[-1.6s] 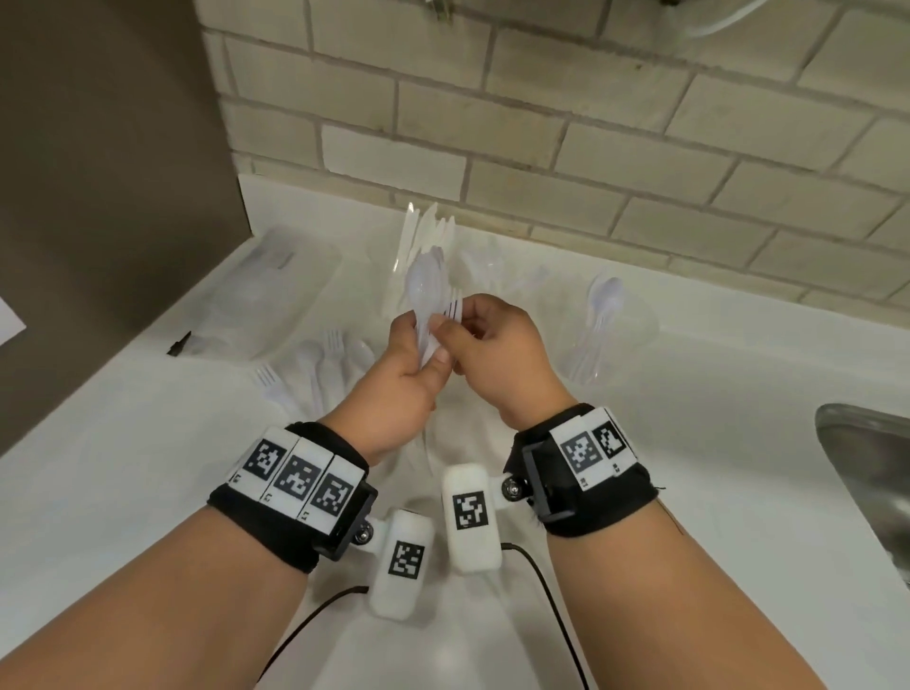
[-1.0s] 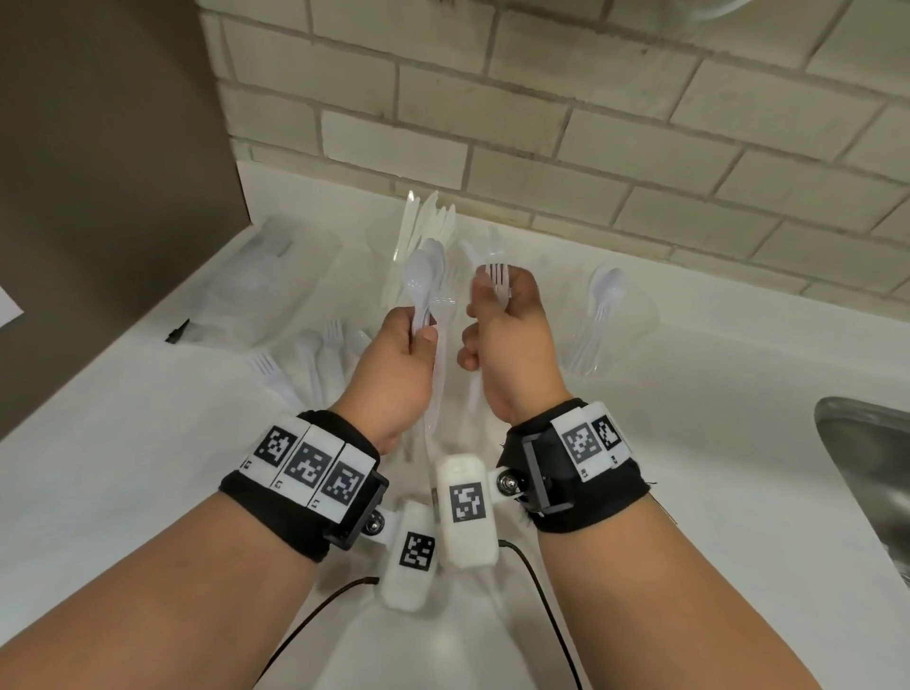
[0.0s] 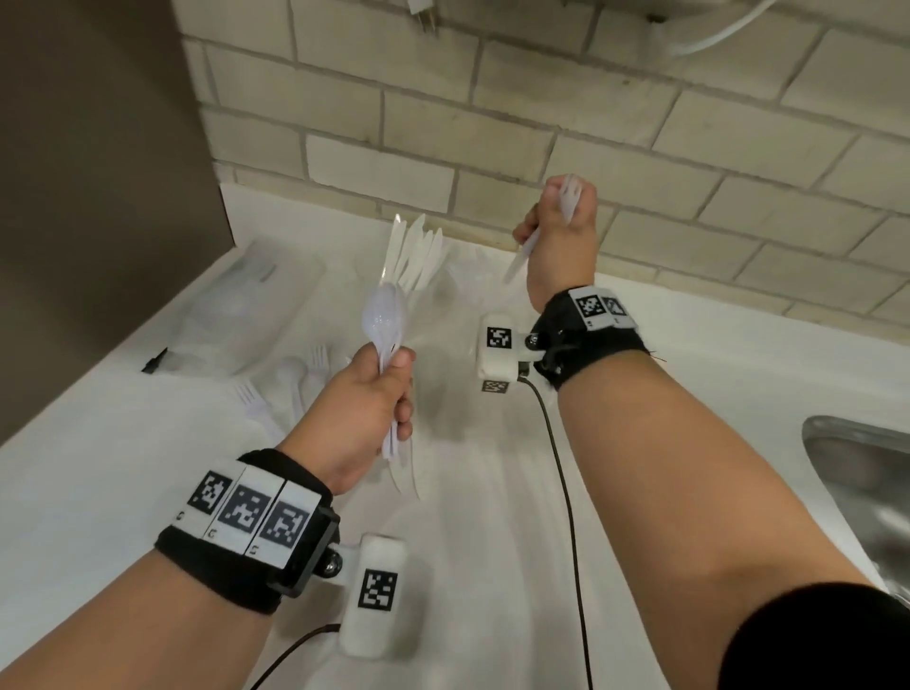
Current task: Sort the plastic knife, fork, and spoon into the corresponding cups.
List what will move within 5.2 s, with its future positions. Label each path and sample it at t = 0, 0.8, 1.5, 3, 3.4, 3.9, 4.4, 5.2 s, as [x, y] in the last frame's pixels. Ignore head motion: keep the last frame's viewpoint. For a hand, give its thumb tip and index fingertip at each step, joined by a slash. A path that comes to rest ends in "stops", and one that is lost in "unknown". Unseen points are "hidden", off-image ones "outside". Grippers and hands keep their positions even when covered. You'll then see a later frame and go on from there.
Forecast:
small bunch of white plastic spoons: [387, 349] [461, 357] [661, 283] hidden hidden hidden hidden hidden
small bunch of mixed plastic cutlery: [291, 391] [291, 391] [291, 391] [317, 402] [309, 394] [315, 418] [363, 347] [327, 328]
left hand: [405, 352]/[420, 360] [445, 392]/[447, 352] [400, 441]/[402, 402] [308, 412]/[310, 419] [274, 390]/[280, 349] [284, 420]/[315, 396] [259, 382]/[275, 362] [293, 337]/[354, 340]
right hand: [552, 195]/[548, 191] [473, 291]/[470, 307] [712, 252]/[705, 233] [298, 437]/[374, 386] [338, 428]/[361, 388] [365, 439]/[361, 423] [363, 382]/[357, 375] [294, 337]/[311, 336]

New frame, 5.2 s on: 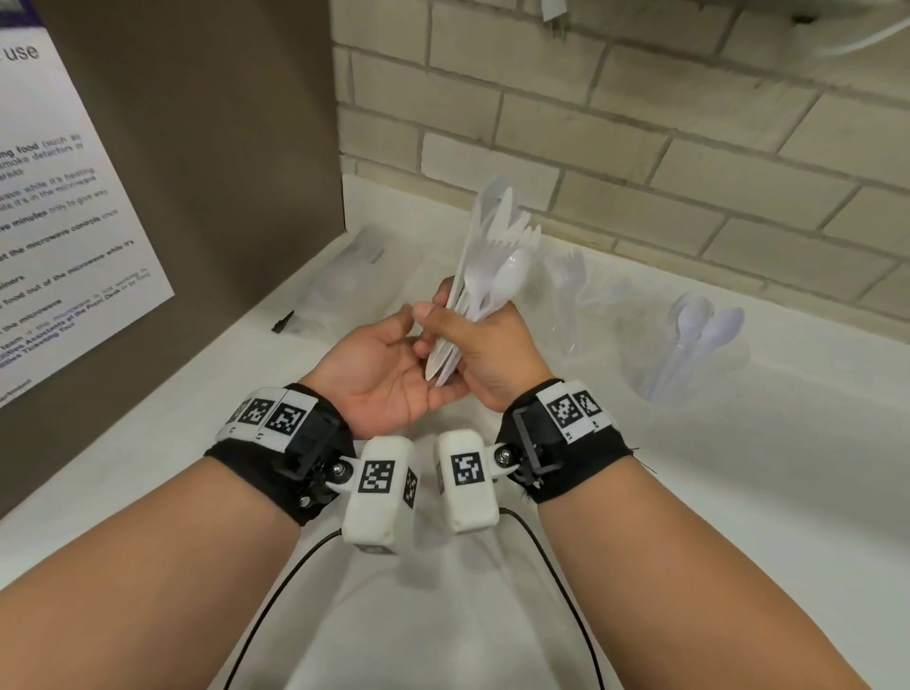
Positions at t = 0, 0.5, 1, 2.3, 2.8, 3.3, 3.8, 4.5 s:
small bunch of mixed plastic cutlery: [476, 292] [449, 321] [421, 315] [438, 325] [442, 322] [450, 328] [461, 333] [467, 330]
white plastic knife: hidden hidden hidden [464, 288] [475, 269] [649, 167] [510, 250] [560, 213]
left hand: [411, 308]/[466, 315] [490, 324]/[497, 332] [457, 313]/[452, 322] [474, 331]/[465, 351] [491, 319]/[473, 334] [483, 338]/[472, 353] [481, 342]/[489, 363] [484, 346]/[502, 346]
right hand: [419, 306]/[435, 306] [407, 394]/[404, 373] [426, 274]/[445, 235] [449, 274]/[473, 219] [472, 263]/[478, 280] [680, 136]/[643, 143] [476, 253]/[491, 286] [530, 222]/[520, 232]

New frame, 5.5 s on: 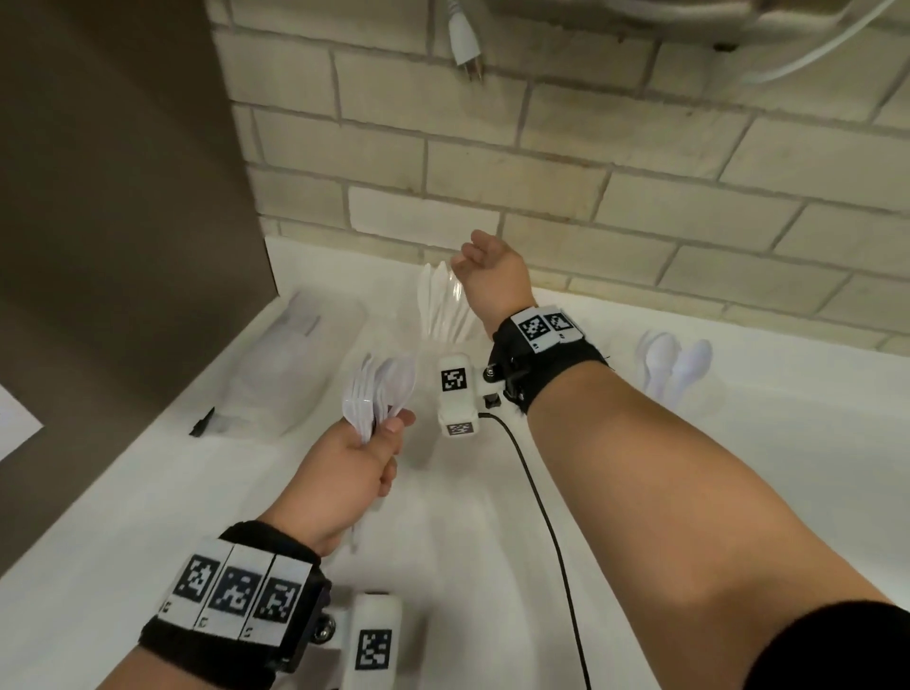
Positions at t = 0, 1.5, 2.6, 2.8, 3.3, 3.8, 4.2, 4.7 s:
small bunch of mixed plastic cutlery: [371, 410] [440, 383] [458, 392] [465, 391] [443, 394] [438, 402] [457, 400] [555, 425]
small bunch of white plastic forks: hidden [536, 361] [529, 378] [517, 380] [638, 274] [578, 289] hidden hidden
left hand: [393, 416]/[415, 417] [484, 398]/[460, 396] [460, 374]/[503, 377] [468, 388]/[496, 377] [450, 388]/[469, 394] [446, 399]/[466, 408] [462, 402]/[487, 416] [554, 427]/[571, 463]
right hand: [457, 258]/[476, 239] [484, 375]/[502, 356] [471, 406]/[477, 386] [466, 418]/[465, 397] [606, 289]/[607, 266] [551, 291]/[576, 272] [582, 279]/[580, 257] [549, 384]/[557, 381]

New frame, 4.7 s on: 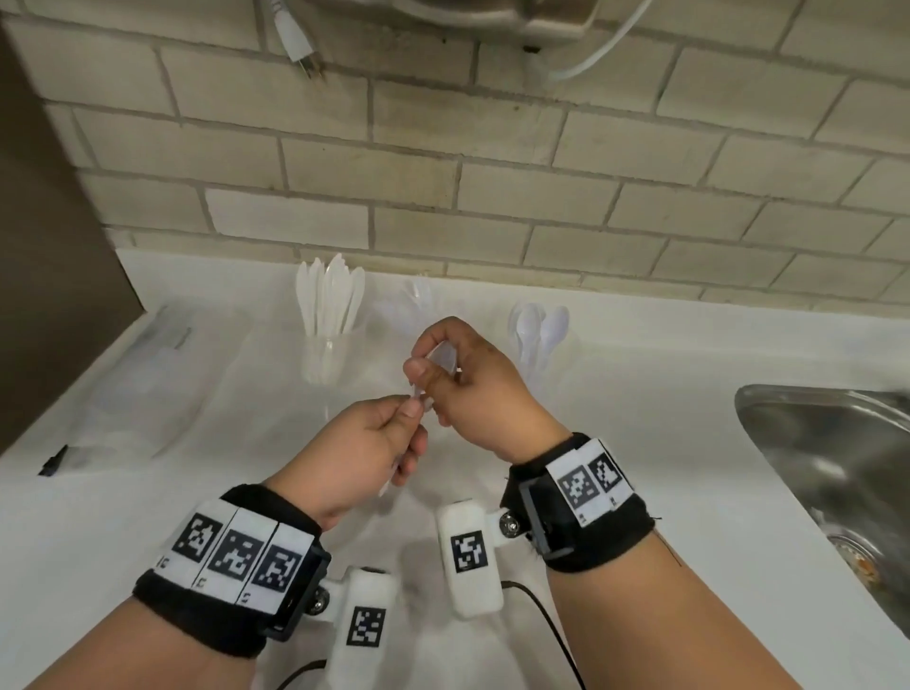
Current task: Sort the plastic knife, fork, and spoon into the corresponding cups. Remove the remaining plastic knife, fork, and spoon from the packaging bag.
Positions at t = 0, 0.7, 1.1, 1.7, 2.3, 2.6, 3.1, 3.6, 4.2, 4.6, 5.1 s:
small bunch of mixed plastic cutlery: [419, 396] [526, 343] hidden hidden hidden hidden hidden hidden hidden hidden hidden
clear plastic bag with black zipper: [149, 391] [163, 369] [191, 377] [320, 538] [382, 536] [356, 500] [372, 535] [393, 532] [409, 522] [394, 539] [377, 480]
large bunch of mixed plastic cutlery: [141, 391] [152, 369] [191, 371] [331, 509] [387, 523] [367, 533] [408, 539] [425, 556] [418, 579] [405, 590] [400, 561]
left hand: [419, 398]/[439, 428] [198, 434]/[134, 374] [201, 449]/[205, 380] [339, 576]/[368, 547] [343, 540]/[370, 498] [344, 429]/[368, 355] [407, 444]/[393, 426] [392, 423]/[387, 406] [408, 458]/[415, 369] [383, 383]/[328, 351] [202, 342]/[198, 323]
right hand: [408, 359]/[415, 355] [529, 318]/[534, 319] [457, 318]/[455, 306] [349, 521]/[336, 443] [438, 520]/[411, 493] [396, 409]/[371, 330] [407, 412]/[410, 410] [414, 401]/[417, 397] [408, 360]/[422, 352] [335, 366]/[336, 343] [549, 333]/[528, 330]

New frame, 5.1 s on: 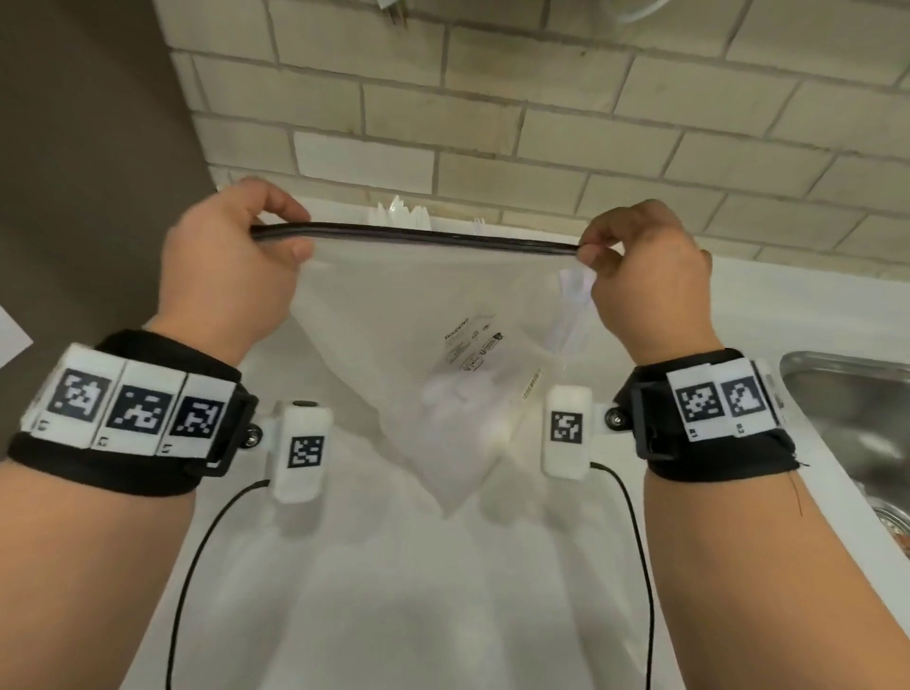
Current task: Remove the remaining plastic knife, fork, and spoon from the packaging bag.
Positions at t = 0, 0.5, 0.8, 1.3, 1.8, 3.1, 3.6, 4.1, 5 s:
clear plastic bag with black zipper: [448, 349] [448, 358] [452, 366] [453, 367] [435, 355] [418, 377] [408, 422] [416, 438] [397, 432]
large bunch of mixed plastic cutlery: [462, 413] [456, 415] [459, 416] [462, 410] [445, 397] [422, 398] [410, 430] [414, 433] [401, 424]
left hand: [315, 236]/[316, 217] [394, 260]/[426, 257] [419, 276]/[436, 274] [447, 296]/[447, 286] [365, 273]/[389, 250] [395, 332]/[408, 287] [412, 480]/[391, 344] [416, 469]/[406, 391] [376, 421]/[351, 414]
right hand: [598, 254]/[579, 251] [548, 235]/[524, 227] [542, 234]/[524, 212] [446, 272]/[457, 298] [454, 312]/[470, 294] [455, 396]/[432, 317] [442, 405]/[421, 354] [444, 464]/[431, 378] [438, 391]/[407, 391]

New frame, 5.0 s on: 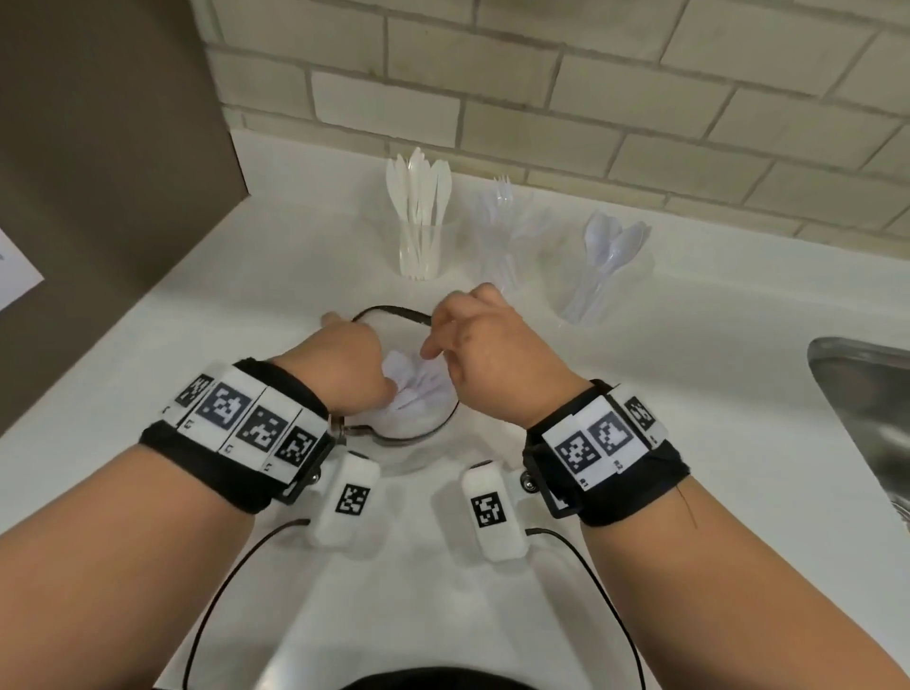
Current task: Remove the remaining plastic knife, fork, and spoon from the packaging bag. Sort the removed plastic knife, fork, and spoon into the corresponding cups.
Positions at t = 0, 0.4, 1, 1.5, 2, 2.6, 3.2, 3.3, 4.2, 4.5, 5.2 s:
clear plastic bag with black zipper: [408, 391] [412, 415] [397, 405] [386, 408] [382, 406] [381, 411] [374, 410] [374, 408] [271, 316] stops
large bunch of mixed plastic cutlery: [412, 384] [416, 400] [394, 380] [382, 370] [382, 366] [390, 362] [396, 351] [402, 345] [484, 197] [455, 204] [456, 288]
left hand: [387, 380]/[362, 371] [380, 406]/[415, 365] [369, 407]/[382, 344] [362, 388]/[364, 337] [378, 399]/[378, 346] [355, 353]/[339, 324] [334, 379]/[325, 320] [337, 378]/[332, 322] [348, 244]/[384, 265] [419, 252]/[483, 264] [503, 329]/[506, 323]
right hand: [453, 352]/[421, 351] [458, 388]/[414, 361] [421, 362]/[432, 370] [393, 401]/[404, 388] [379, 400]/[401, 382] [390, 399]/[407, 389] [373, 398]/[377, 378] [378, 386]/[382, 378] [435, 186]/[447, 178] [394, 251]/[408, 231] [419, 370]/[429, 368]

